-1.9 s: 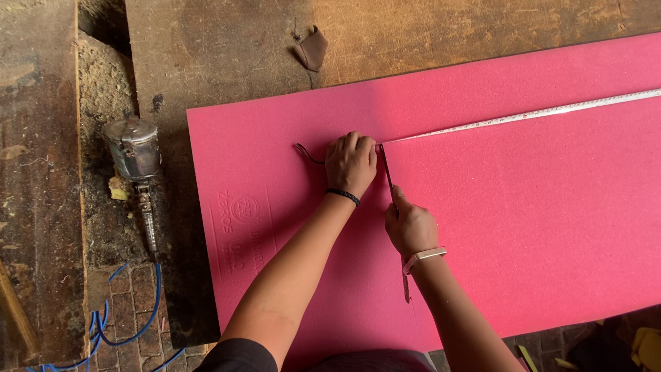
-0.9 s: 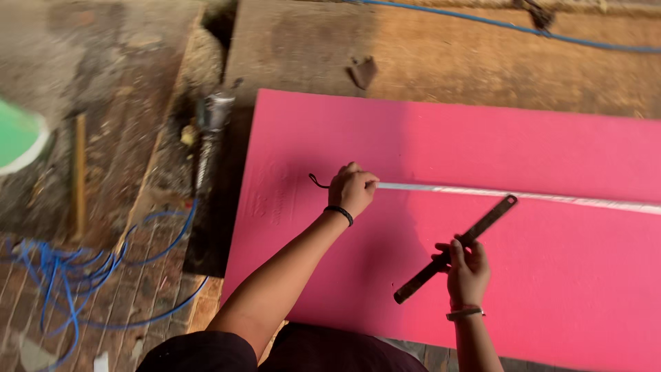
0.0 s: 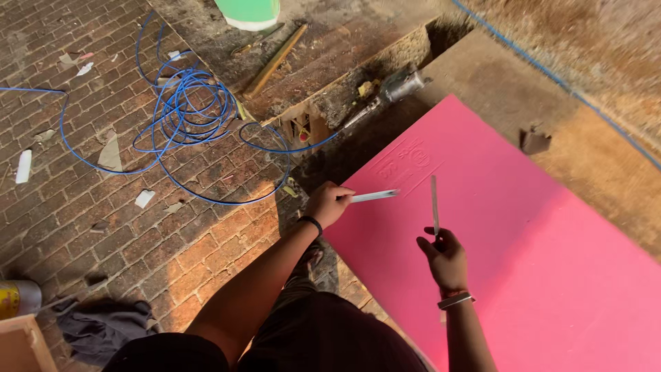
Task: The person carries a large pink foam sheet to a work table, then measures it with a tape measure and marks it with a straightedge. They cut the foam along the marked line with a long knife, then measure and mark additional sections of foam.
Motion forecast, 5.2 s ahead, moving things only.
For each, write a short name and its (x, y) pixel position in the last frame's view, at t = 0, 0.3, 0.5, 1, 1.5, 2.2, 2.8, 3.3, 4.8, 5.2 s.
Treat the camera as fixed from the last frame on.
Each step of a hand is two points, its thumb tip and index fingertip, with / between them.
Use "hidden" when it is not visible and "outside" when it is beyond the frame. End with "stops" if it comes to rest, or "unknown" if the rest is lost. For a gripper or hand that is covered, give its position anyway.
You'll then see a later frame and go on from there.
small blue tape measure: (336, 198) (337, 183) (334, 178) (344, 183) hidden hidden hidden hidden hidden hidden
long hacksaw-blade knife: (435, 212) (406, 206) (401, 209) (417, 312) outside outside outside outside outside outside
long wooden straightedge: hidden hidden hidden hidden outside outside outside outside outside (430, 324)
left hand: (350, 196)/(352, 193) (350, 182)/(351, 181) (347, 177)/(349, 175) (352, 185)/(349, 185) (376, 310)/(383, 311) outside outside outside outside outside/(421, 331)
right hand: (420, 240)/(425, 232) (392, 230)/(397, 225) (381, 231)/(386, 226) (382, 319)/(392, 315) outside outside outside outside outside outside

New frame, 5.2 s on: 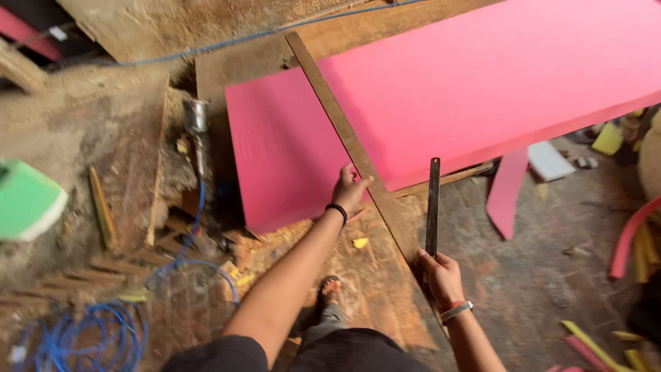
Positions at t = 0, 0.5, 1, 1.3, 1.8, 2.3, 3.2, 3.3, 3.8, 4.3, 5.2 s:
long hacksaw-blade knife: (433, 219) (385, 156) (384, 178) (382, 174) (381, 169) (379, 169) (378, 168) (378, 168) (387, 147) (347, 94) (330, 98)
long wooden straightedge: (367, 176) (347, 155) (341, 153) (338, 160) (337, 164) (337, 164) (339, 170) (339, 170) (340, 172) (341, 158) (339, 152)
left hand: (370, 179)/(353, 168) (357, 154)/(340, 134) (355, 143)/(336, 119) (351, 143)/(333, 119) (350, 143)/(332, 119) (350, 144)/(333, 119) (350, 145)/(333, 120) (350, 145)/(333, 120) (347, 138)/(335, 120) (341, 142)/(328, 109) (339, 145)/(328, 116)
right hand: (424, 249)/(420, 260) (374, 194)/(378, 198) (381, 210)/(378, 215) (375, 207)/(372, 212) (374, 202)/(371, 209) (372, 203)/(372, 209) (372, 203)/(371, 208) (372, 203)/(371, 208) (393, 183)/(386, 184) (354, 127)/(360, 109) (334, 112)/(332, 98)

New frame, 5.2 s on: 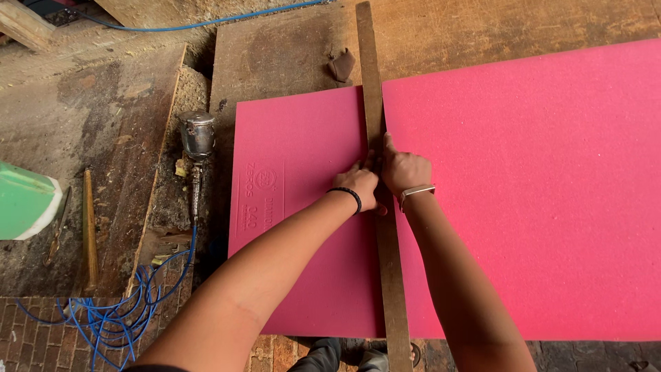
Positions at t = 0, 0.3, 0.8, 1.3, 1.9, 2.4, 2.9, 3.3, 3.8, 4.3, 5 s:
long hacksaw-blade knife: (386, 134) (393, 204) outside outside (530, 266) (543, 207) (389, 86) (388, 80) (389, 90) (403, 157) (423, 326)
long wooden straightedge: (383, 186) (383, 206) (389, 259) (391, 242) (477, 188) (554, 184) stops
left hand: (381, 217)/(377, 162) (381, 209)/(378, 153) (385, 209)/(379, 150) (389, 197)/(371, 161) (371, 267)/(355, 226) (370, 174)/(356, 139) (372, 145)/(354, 117) (372, 146)/(355, 117) (371, 146)/(357, 117) (379, 220)/(362, 183) (384, 273)/(364, 231)
right hand: (386, 157)/(389, 134) (394, 230)/(394, 205) outside outside (527, 324)/(516, 324) (502, 263)/(499, 254) (395, 132)/(405, 109) (393, 124)/(399, 104) (395, 138)/(397, 118) (405, 190)/(405, 163) (421, 357)/(424, 331)

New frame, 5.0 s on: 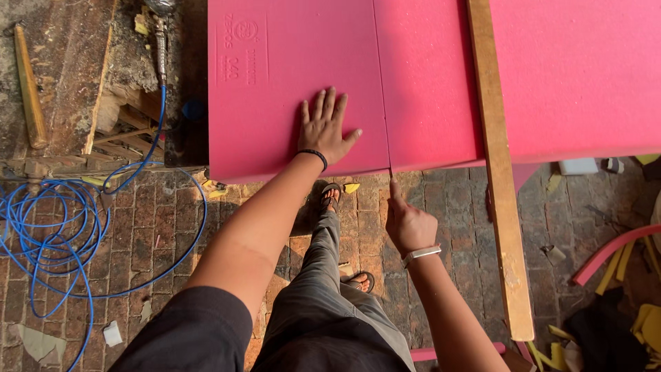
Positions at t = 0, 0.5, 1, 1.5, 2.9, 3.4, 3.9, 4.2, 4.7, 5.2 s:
long hacksaw-blade knife: (391, 176) (395, 221) (400, 140) outside (383, 88) (390, 175) (393, 218) (403, 248) (385, 43) outside
left hand: (360, 130)/(342, 92) (360, 129)/(342, 92) (353, 106)/(340, 67) (355, 26)/outside (362, 100)/(348, 66) (363, 148)/(350, 116) (362, 144)/(349, 112) (360, 149)/(347, 115) (355, 78)/(338, 42) (359, 52)/(338, 15)
right hand: (389, 203)/(393, 180) (396, 276)/(402, 253) (397, 206)/(418, 176) (375, 34)/(384, 6) (383, 115)/(384, 89) (387, 197)/(390, 174) (394, 269)/(400, 246) (405, 308)/(416, 283) (387, 104)/(399, 74) (373, 11)/outside

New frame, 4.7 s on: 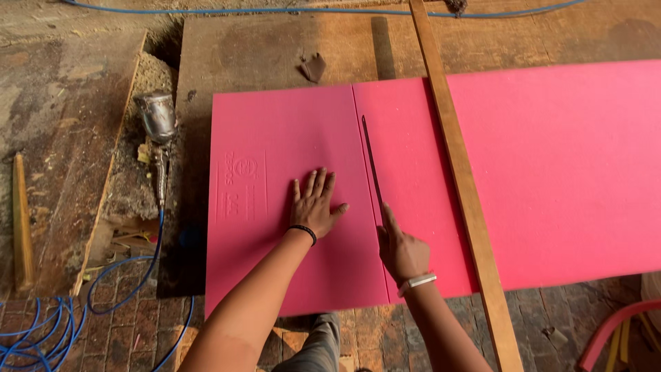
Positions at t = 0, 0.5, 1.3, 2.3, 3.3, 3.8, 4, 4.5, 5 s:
long hacksaw-blade knife: (374, 176) (356, 98) (376, 216) (390, 324) (364, 135) (364, 140) (367, 156) (383, 252) (388, 322)
left hand: (348, 203)/(330, 170) (349, 179)/(329, 147) (350, 180)/(331, 150) (351, 279)/(333, 245) (350, 186)/(330, 153) (352, 185)/(331, 152) (352, 187)/(331, 153) (350, 188)/(331, 157) (351, 270)/(334, 238)
right hand: (379, 229)/(388, 203) (360, 139)/(364, 120) (377, 237)/(376, 214) outside/(397, 348) (370, 185)/(376, 160) (365, 154)/(366, 138) (369, 175)/(369, 155) (387, 278)/(385, 251) (391, 364)/(394, 334)

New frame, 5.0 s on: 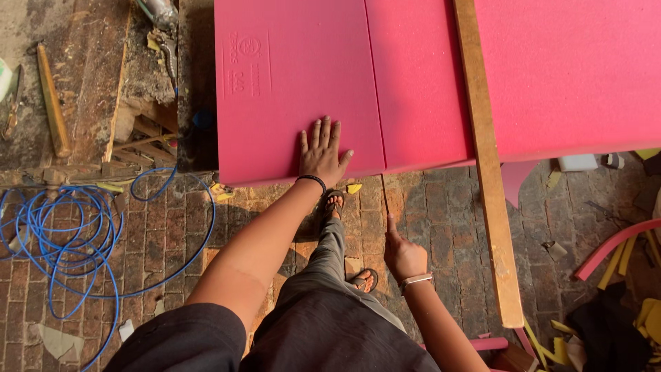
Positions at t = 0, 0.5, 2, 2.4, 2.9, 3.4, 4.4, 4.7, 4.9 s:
long hacksaw-blade knife: (386, 203) (391, 236) (377, 69) (388, 168) (392, 230) (414, 172) (396, 79) (350, 64) (305, 72)
pink foam piece with embossed logo: (296, 74) (296, 74) (296, 74) (296, 74) (296, 74) (296, 74) (193, 13) (95, 38) outside
left hand: (352, 149)/(336, 120) (352, 165)/(333, 131) (346, 69)/(325, 36) (342, 91)/(324, 60) (340, 178)/(326, 157) (289, 144)/(299, 161) (161, 126)/(165, 116) (108, 193)/(108, 180) (38, 231)/(41, 215)
right hand: (387, 238)/(391, 213) (396, 288)/(413, 262) (379, 87)/(380, 69) (388, 192)/(389, 169) (398, 280)/(404, 256) (411, 231)/(427, 206) (403, 131)/(414, 105) (367, 118)/(368, 90) (335, 127)/(334, 99)

